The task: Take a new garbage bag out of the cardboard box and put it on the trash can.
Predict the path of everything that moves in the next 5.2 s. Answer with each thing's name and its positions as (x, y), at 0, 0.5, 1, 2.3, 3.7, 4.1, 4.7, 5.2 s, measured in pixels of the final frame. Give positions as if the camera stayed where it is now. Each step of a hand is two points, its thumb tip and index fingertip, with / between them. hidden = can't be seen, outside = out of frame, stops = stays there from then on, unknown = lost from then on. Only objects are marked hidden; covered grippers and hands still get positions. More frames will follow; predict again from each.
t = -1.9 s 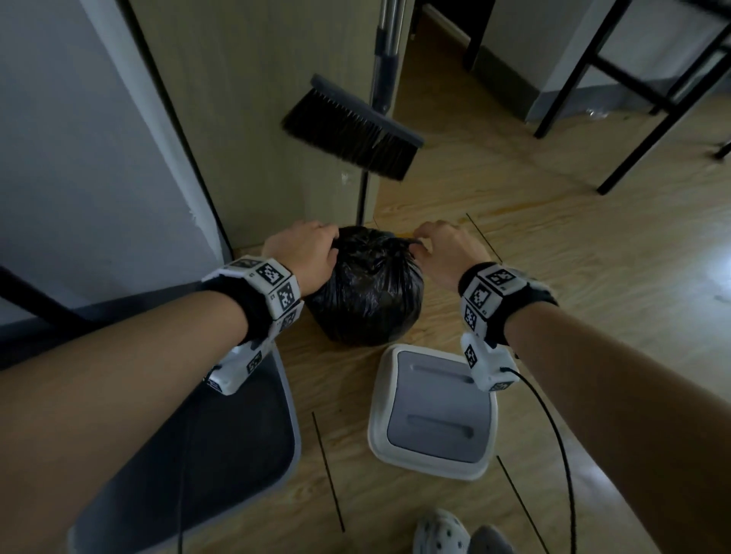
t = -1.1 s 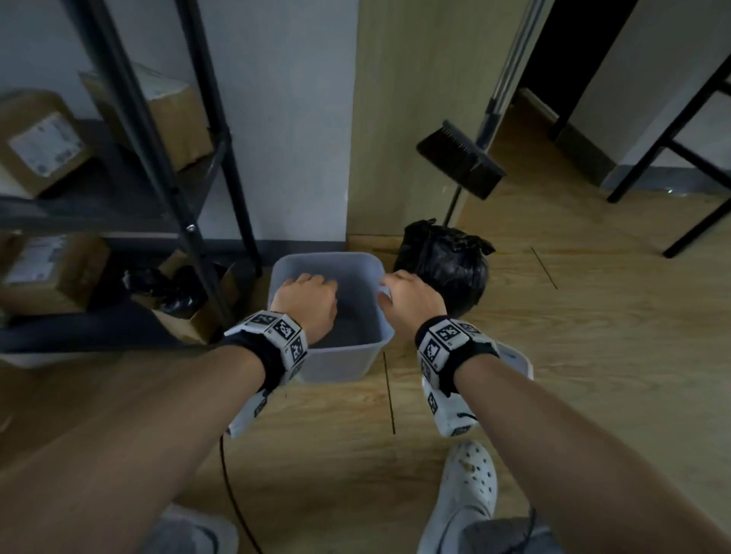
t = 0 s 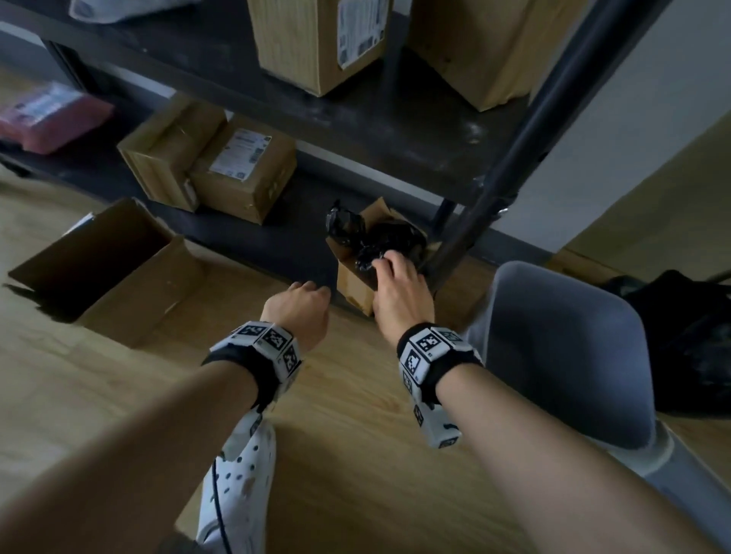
new black garbage bag: (379, 238) (370, 237) (363, 271) (622, 427) (645, 444) (650, 390) (637, 382) (616, 397)
left hand: (325, 302)/(323, 298) (329, 297)/(333, 288) (360, 305)/(340, 231) (709, 361)/(696, 354) outside/(721, 351) outside/(729, 277) outside (698, 282)/(665, 285)
right hand: (383, 292)/(377, 262) (390, 252)/(382, 244) (428, 236)/(418, 229) (671, 403)/(661, 349) outside (653, 459)/(681, 467) (670, 400)/(676, 315) outside

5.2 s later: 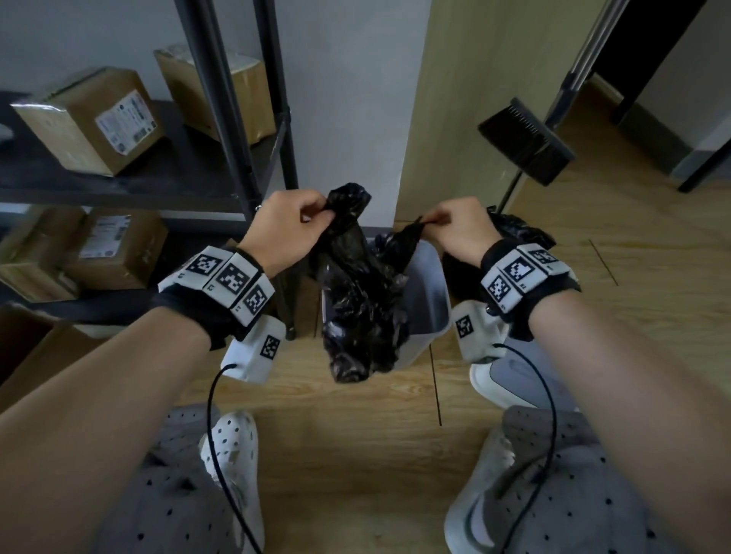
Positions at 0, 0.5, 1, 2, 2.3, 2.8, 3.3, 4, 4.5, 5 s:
new black garbage bag: (361, 291) (387, 250) (387, 301) (397, 315) (394, 327) (382, 316) (383, 316) (380, 307) (378, 320) (383, 316)
left hand: (330, 208)/(329, 216) (326, 219)/(336, 213) (314, 300)/(317, 311) (348, 348)/(349, 338) (342, 353)/(324, 362) (318, 299)/(312, 302) (318, 290)/(314, 296) (335, 258)/(324, 279) (360, 280)/(351, 281) (354, 291)/(353, 297)
right hand: (424, 227)/(418, 223) (450, 247)/(448, 238) (449, 311)/(473, 322) (493, 337)/(497, 337) (492, 353)/(502, 358) (473, 326)/(477, 337) (449, 273)/(451, 275) (474, 245)/(455, 256) (426, 288)/(418, 280) (432, 284)/(430, 282)

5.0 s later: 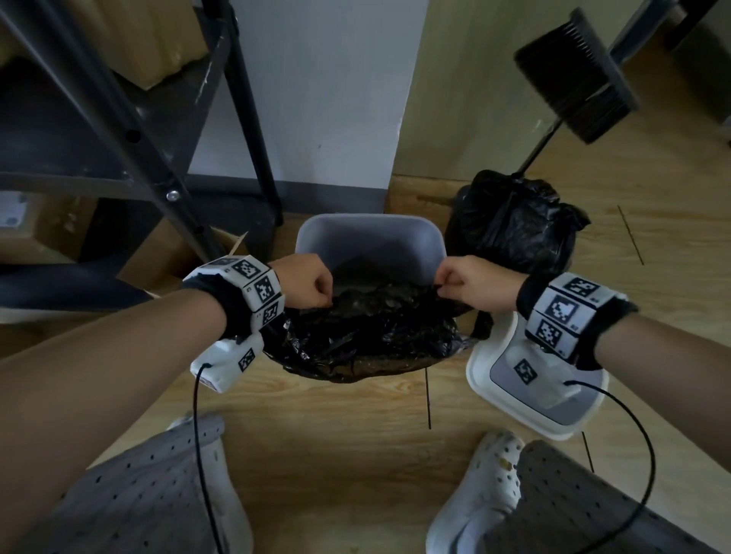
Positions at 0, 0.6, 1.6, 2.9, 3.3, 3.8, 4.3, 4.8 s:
new black garbage bag: (368, 331) (372, 305) (361, 296) (377, 282) stops
left hand: (332, 297)/(331, 302) (297, 230)/(319, 242) (296, 242)/(299, 226) (319, 381)/(320, 376) (296, 375)/(313, 352) (297, 376)/(306, 361) (322, 345)/(323, 337) (332, 344)/(335, 330)
right hand: (435, 291)/(432, 287) (446, 231)/(447, 227) (455, 234)/(452, 230) (470, 347)/(474, 348) (451, 350)/(456, 341) (475, 333)/(476, 347) (455, 321)/(449, 324) (457, 313)/(469, 298)

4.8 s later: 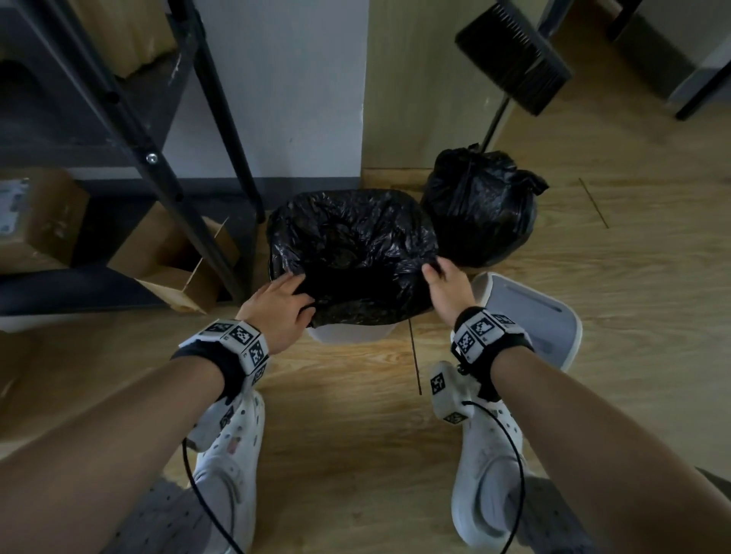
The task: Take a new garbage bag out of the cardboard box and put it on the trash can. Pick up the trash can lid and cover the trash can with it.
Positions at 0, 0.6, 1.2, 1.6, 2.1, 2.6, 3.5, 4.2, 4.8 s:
gray and white trash can lid: (528, 322) (528, 322) (528, 322) (528, 322) (528, 322) (528, 322) (557, 329) (557, 246) (369, 236)
left hand: (313, 303)/(317, 295) (303, 301)/(299, 268) (304, 318)/(322, 299) (424, 299)/(425, 286) (492, 329)/(489, 332) (478, 332)/(470, 325) (499, 330)/(493, 309) (452, 264)/(451, 204) (304, 277)/(286, 223)
right hand: (426, 265)/(438, 255) (417, 282)/(430, 279) (400, 310)/(394, 285) (495, 320)/(497, 285) (585, 379)/(583, 367) (569, 368)/(575, 370) (599, 366)/(600, 354) (632, 328)/(652, 257) (435, 291)/(445, 223)

